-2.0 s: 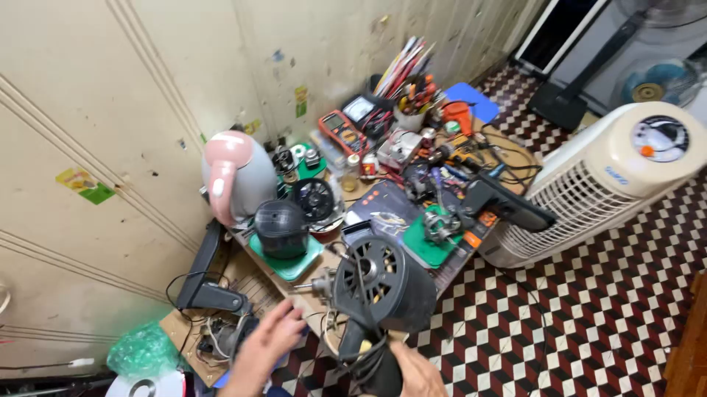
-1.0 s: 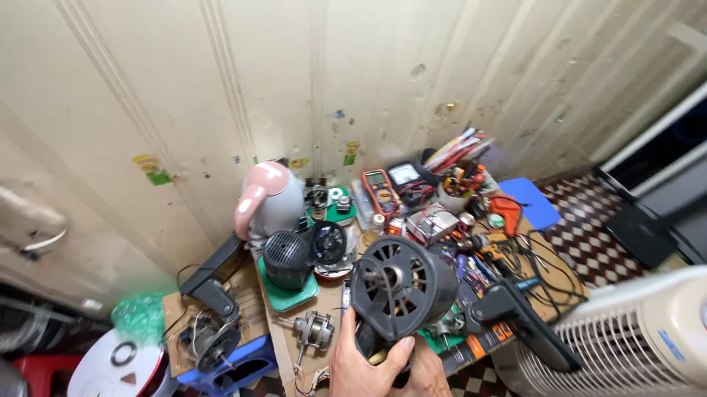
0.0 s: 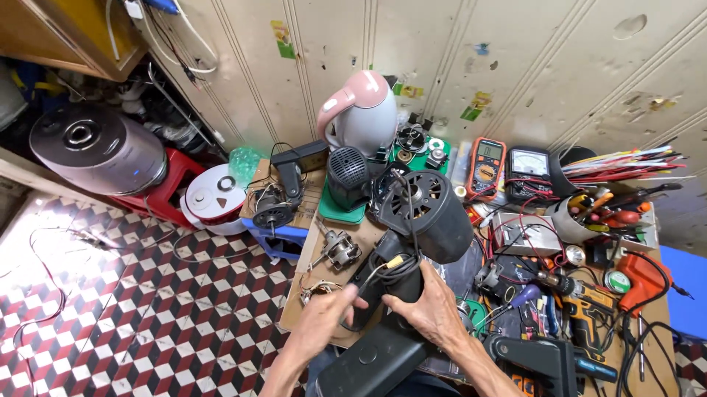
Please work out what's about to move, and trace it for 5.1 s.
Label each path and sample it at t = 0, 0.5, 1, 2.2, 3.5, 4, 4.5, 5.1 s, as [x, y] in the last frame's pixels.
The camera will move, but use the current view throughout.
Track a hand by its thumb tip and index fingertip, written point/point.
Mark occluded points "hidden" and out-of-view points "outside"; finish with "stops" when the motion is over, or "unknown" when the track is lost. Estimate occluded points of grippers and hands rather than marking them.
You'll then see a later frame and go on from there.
black fan body with base and wrapped cord: [403, 281] [400, 291] [393, 290] [406, 300] [417, 289] [406, 300] [400, 290] [392, 281]
short pale wire tie: [366, 281] [356, 286] [303, 290] hidden hidden hidden hidden hidden
left hand: [356, 293]/[356, 319] [334, 269]/[351, 271] [274, 304]/[279, 300] [323, 394]/[295, 354] [346, 380]/[317, 344] [331, 387]/[307, 361] unknown
right hand: [387, 299]/[408, 263] [383, 308]/[401, 278] [377, 299]/[397, 271] [397, 304]/[402, 288] [408, 301]/[415, 289] [396, 302]/[408, 285] [383, 280]/[411, 272] [385, 259]/[410, 262]

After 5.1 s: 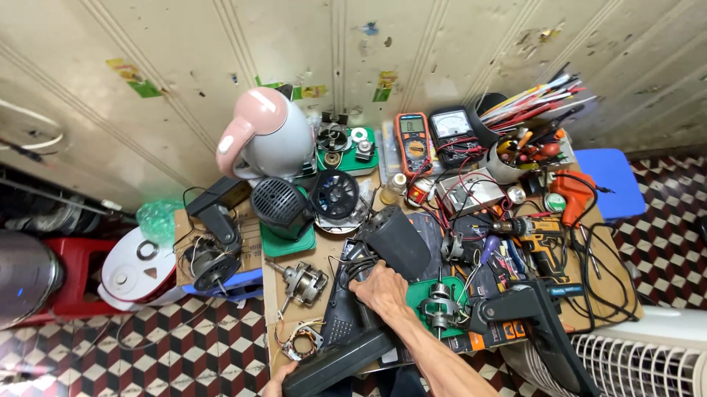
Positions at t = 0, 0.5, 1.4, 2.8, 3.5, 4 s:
silver fan motor with shaft: [440, 307] [440, 307] [440, 307] [434, 323] [425, 314] [428, 312]
dark fan stand with hinged neck: [532, 314] [532, 314] [532, 314] [538, 322] [511, 307] [511, 307]
left hand: [295, 358]/[309, 359] [279, 324]/[287, 335] [330, 362]/[323, 353] [424, 365]/[415, 367] [414, 352]/[401, 354] [427, 356]/[396, 338]
right hand: [355, 283]/[380, 274] [356, 272]/[379, 272] [476, 348]/[476, 339] [491, 337]/[476, 307] [455, 267]/[462, 243] [462, 273]/[459, 254]

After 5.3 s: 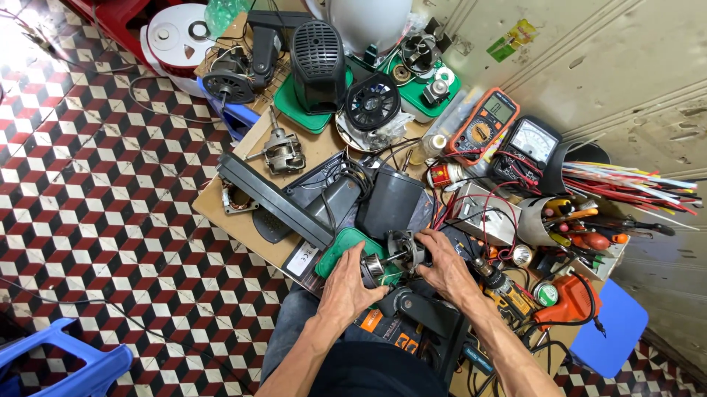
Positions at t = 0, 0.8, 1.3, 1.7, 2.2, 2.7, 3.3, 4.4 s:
metal motor end cover: [405, 249] [405, 253] [400, 252] [398, 253] [391, 257] [383, 263] [388, 264] [380, 258]
right hand: [418, 268]/[416, 236] [404, 277]/[412, 242] [403, 272]/[409, 240] [419, 271]/[410, 237] [416, 274]/[400, 242] [403, 265]/[406, 235] [395, 264]/[409, 248] [508, 237]/[508, 231]

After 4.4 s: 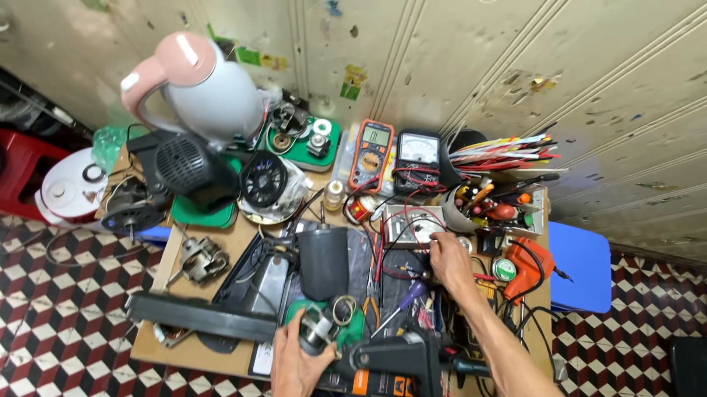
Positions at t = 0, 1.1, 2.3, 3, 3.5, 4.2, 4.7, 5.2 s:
left hand: [334, 349]/[302, 305] [341, 347]/[307, 311] [345, 349]/[306, 315] [343, 348]/[306, 315] [339, 345]/[305, 315] [333, 344]/[303, 316] [313, 333]/[307, 322] [311, 331]/[307, 326]
right hand: [432, 242]/[432, 236] [430, 244]/[433, 241] [331, 297]/[331, 301] [323, 307]/[318, 307] [321, 310]/[316, 308] [310, 308]/[308, 296] [315, 313]/[314, 297] [327, 309]/[326, 314]

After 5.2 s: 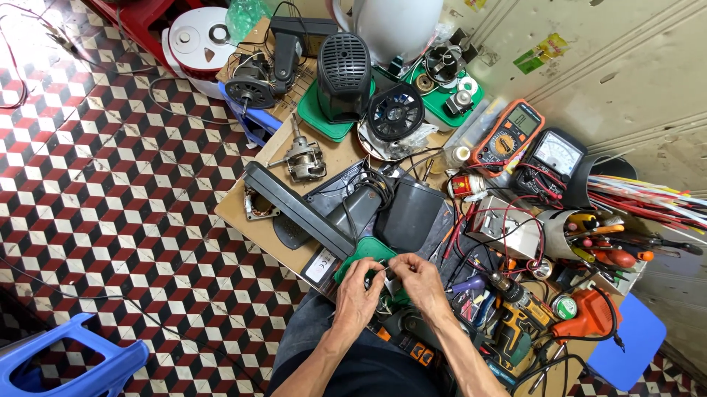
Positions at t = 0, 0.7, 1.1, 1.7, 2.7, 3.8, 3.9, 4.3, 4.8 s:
silver fan motor with shaft: [376, 280] [368, 288] [369, 289] [377, 284] [390, 286] [380, 293] [380, 293] [389, 302] [385, 307]
metal motor end cover: hidden hidden hidden hidden [402, 279] [395, 285] [396, 285] [404, 296] [402, 299]
long thin screw: hidden hidden hidden hidden [431, 282] [410, 328] [409, 328] [415, 322] [408, 298]
left hand: [382, 274]/[378, 267] [374, 286]/[364, 275] [371, 284]/[364, 279] [385, 285]/[374, 271] [382, 276]/[378, 277] [379, 282]/[373, 280] [377, 280]/[373, 280] [374, 302]/[396, 272] [374, 298]/[393, 282]
right hand: [396, 262]/[392, 265] [382, 268]/[382, 277] [382, 272]/[384, 275] [393, 264]/[397, 275] [438, 290]/[433, 280] [414, 341]/[413, 320] [411, 342]/[412, 321] [418, 329]/[421, 314] [407, 304]/[410, 296]

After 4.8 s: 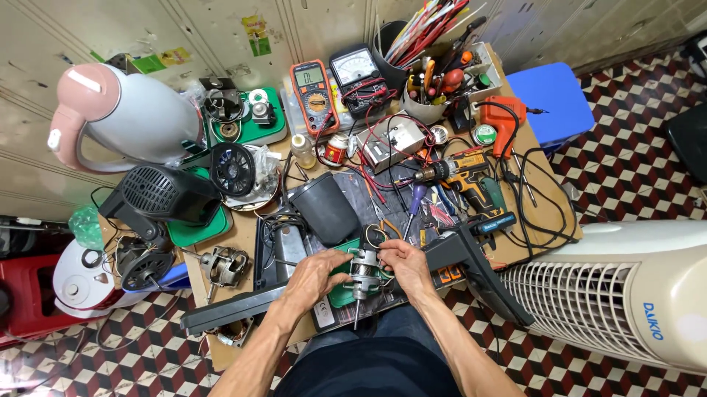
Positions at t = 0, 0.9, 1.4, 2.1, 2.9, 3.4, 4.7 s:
long thin screw: [379, 250] [380, 250] [380, 259] [381, 266] hidden hidden hidden
left hand: [350, 280]/[349, 256] [376, 282]/[359, 263] [375, 270]/[358, 255] [372, 267]/[356, 255] [371, 266]/[356, 255] [357, 262]/[354, 251] [354, 268]/[347, 271]
right hand: [382, 254]/[379, 248] [381, 255]/[382, 253] [380, 258]/[380, 258] [385, 266]/[380, 260] [382, 271]/[379, 271] [376, 273]/[378, 277] [376, 270]/[377, 274]

